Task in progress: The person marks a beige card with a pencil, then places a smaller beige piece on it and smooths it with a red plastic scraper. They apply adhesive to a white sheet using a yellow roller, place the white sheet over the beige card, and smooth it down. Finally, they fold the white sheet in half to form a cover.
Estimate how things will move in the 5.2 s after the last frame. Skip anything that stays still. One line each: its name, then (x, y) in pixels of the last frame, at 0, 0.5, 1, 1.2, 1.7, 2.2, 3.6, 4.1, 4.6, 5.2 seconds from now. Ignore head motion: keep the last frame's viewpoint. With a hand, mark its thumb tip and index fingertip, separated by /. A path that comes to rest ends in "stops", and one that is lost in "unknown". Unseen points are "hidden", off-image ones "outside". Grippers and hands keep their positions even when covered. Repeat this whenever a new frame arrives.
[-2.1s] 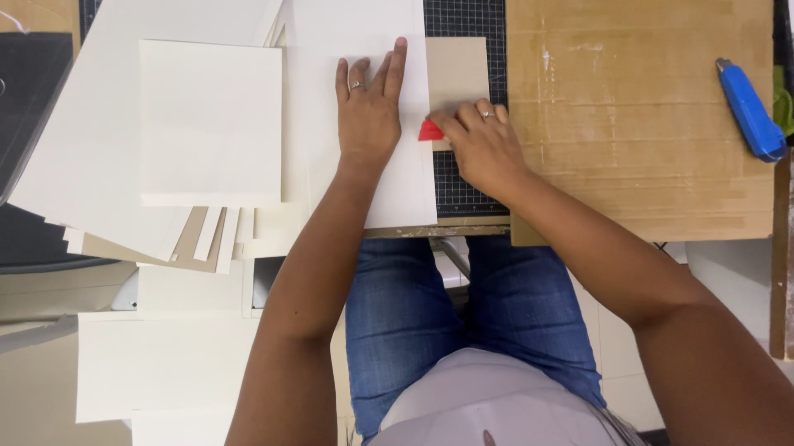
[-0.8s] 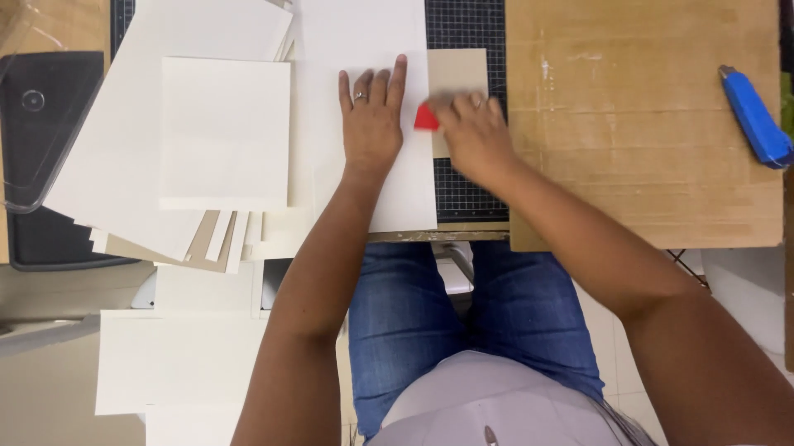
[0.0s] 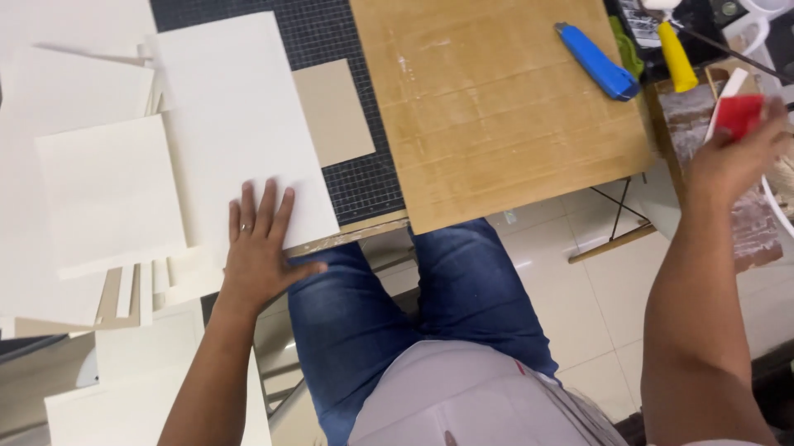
red plastic scraper: (739, 115) (751, 200) (750, 212) stops
large white sheet with attached beige card: (246, 139) (254, 166) (337, 123) (356, 122) stops
yellow-handled glue roller: (672, 47) (672, 47) (672, 47) (672, 47) (673, 23) outside (680, 29) outside (681, 25) (454, 86)
left hand: (328, 269)/(289, 191) (289, 268)/(303, 226) (362, 221)/(399, 187) (388, 215)/(416, 185) (425, 228)/(419, 173) (426, 241)/(416, 167) (327, 126)/(326, 109) unknown
right hand: (726, 143)/(775, 100) (749, 213)/(763, 210) (781, 141)/outside (749, 76)/(772, 68) (676, 41)/(688, 25) (643, 1)/outside (689, 24)/(698, 12) (680, 8)/outside (679, 22)/(700, 20) (468, 104)/(463, 84)

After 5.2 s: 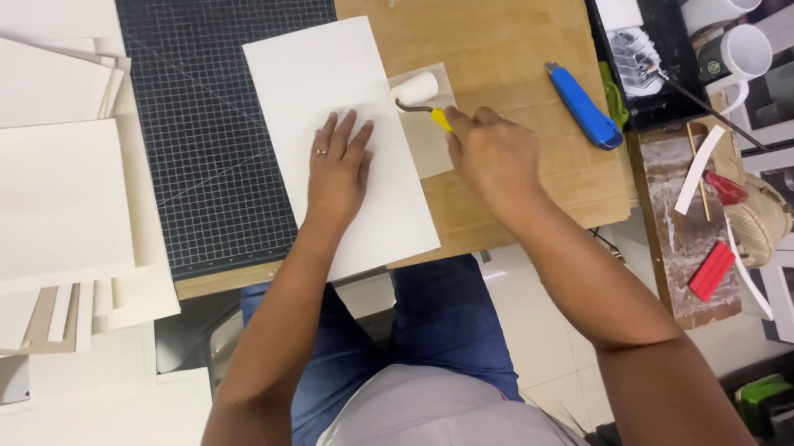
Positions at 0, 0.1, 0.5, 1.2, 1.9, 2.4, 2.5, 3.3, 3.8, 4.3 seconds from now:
yellow-handled glue roller: (440, 116) (424, 111) (416, 108) (409, 101) (414, 115) (428, 161) (417, 132) (433, 179) (409, 98) (416, 91)
right hand: (453, 137)/(450, 114) (442, 141)/(439, 116) (433, 134)/(436, 118) (433, 114)/(437, 108) (440, 126)/(443, 119) (452, 168)/(455, 160) (444, 150)/(449, 146) (458, 190)/(458, 174) (434, 112)/(438, 108) (443, 111)/(447, 104)

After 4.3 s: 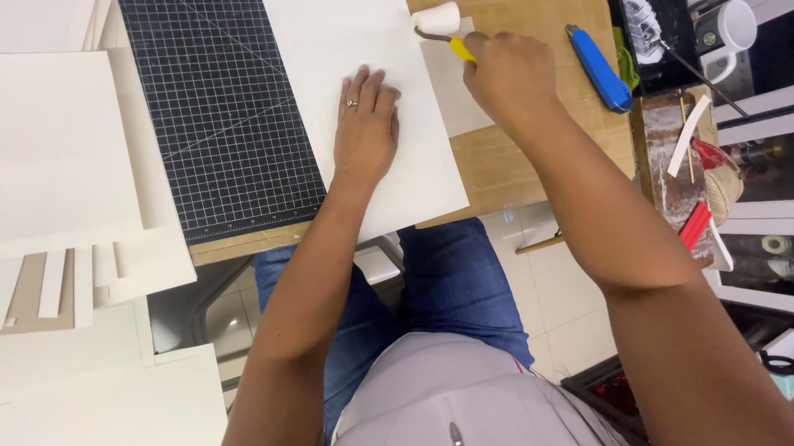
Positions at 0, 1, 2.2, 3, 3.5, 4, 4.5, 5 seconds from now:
yellow-handled glue roller: (459, 47) (494, 37) (523, 134) (485, 137) (474, 124) (463, 91) (452, 55) (446, 48)
right hand: (481, 70)/(483, 64) (514, 63)/(502, 39) (535, 143)/(531, 132) (500, 154)/(499, 148) (490, 139)/(499, 141) (486, 104)/(492, 106) (472, 67)/(480, 65) (467, 59)/(470, 50)

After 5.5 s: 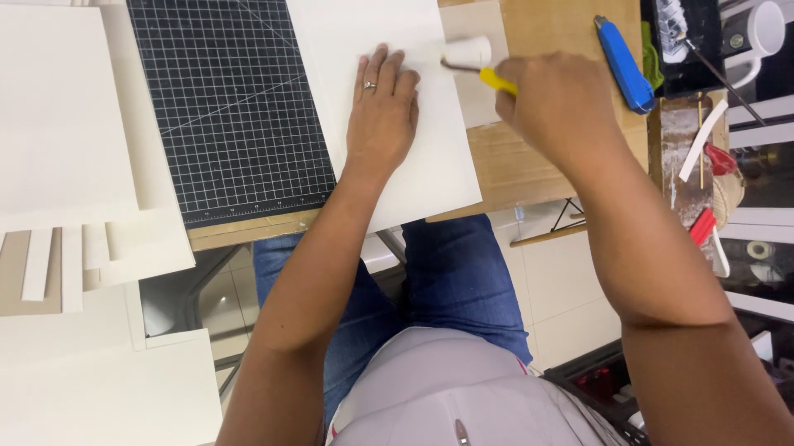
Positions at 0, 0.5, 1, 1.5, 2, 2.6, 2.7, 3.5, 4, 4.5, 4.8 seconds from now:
yellow-handled glue roller: (491, 77) (524, 115) (531, 117) (543, 121) (735, 55) (700, 75) stops
left hand: (410, 92)/(413, 81) (410, 92)/(414, 83) (411, 91)/(415, 81) (410, 93)/(415, 80) (394, 160)/(392, 139) (373, 227)/(339, 213) (368, 223)/(331, 211) (358, 178)/(335, 165) (349, 173)/(345, 160) (380, 131)/(364, 113) (350, 122)/(338, 107)
right hand: (508, 96)/(509, 83) (542, 123)/(536, 103) (543, 123)/(542, 107) (556, 138)/(556, 125) (730, 67)/(745, 50) (555, 148)/(559, 141) (497, 165)/(503, 154) (477, 288)/(477, 294) (394, 158)/(394, 84) (436, 310)/(439, 304) (385, 337)/(359, 314)

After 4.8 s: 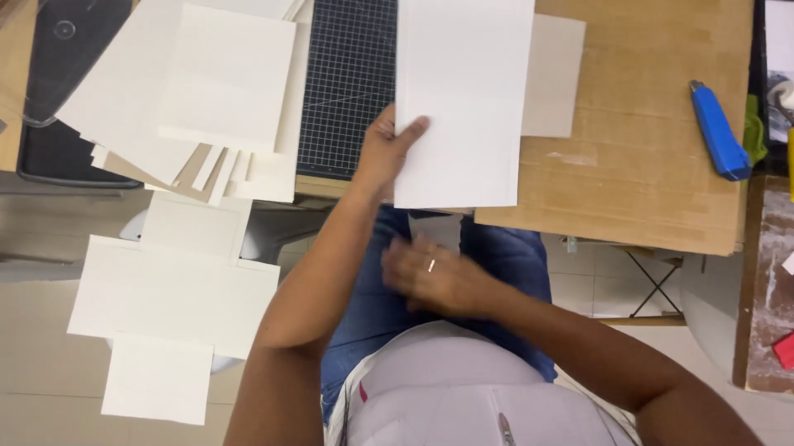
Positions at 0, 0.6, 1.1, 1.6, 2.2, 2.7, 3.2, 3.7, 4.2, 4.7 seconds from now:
large white sheet with attached beige card: (463, 84) (321, 84) stops
small square white sheet: (226, 78) (226, 78) (225, 87) (125, 143) (329, 174) (388, 155) (431, 148) (434, 244) (500, 174) (614, 81)
left hand: (427, 118)/(421, 107) (233, 92)/(201, 75) (189, 113)/(148, 78) (88, 166)/(74, 122) (200, 245)/(212, 237) (329, 250)/(323, 209) (369, 186)/(363, 165) (412, 213)/(432, 193) (354, 298)/(329, 307) (334, 241)/(364, 230)
right hand: (408, 302)/(392, 274) (353, 223)/(354, 195) (331, 202)/(311, 182) (245, 160)/(224, 107) (353, 141)/(351, 139) (449, 136)/(451, 116) (489, 154)/(496, 133) (451, 219)/(450, 156) (551, 180)/(556, 165) (668, 105)/(692, 100)

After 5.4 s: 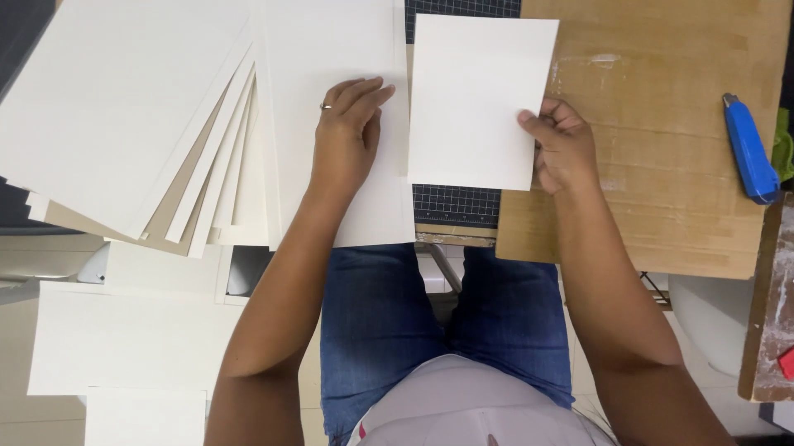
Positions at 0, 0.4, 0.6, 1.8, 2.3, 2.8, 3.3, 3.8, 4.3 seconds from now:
small square white sheet: (479, 102) (465, 100) (464, 100) stops
left hand: (371, 109)/(390, 88) (380, 112)/(394, 95) (381, 116)/(396, 99) (385, 111)/(393, 97) (406, 129)/(401, 101) (406, 128)/(405, 103) (406, 129)/(404, 104) (405, 129)/(403, 104) (387, 114)/(397, 96)
right hand: (522, 113)/(531, 104) (509, 105)/(518, 96) (506, 105)/(516, 96) (503, 102)/(512, 93) stops

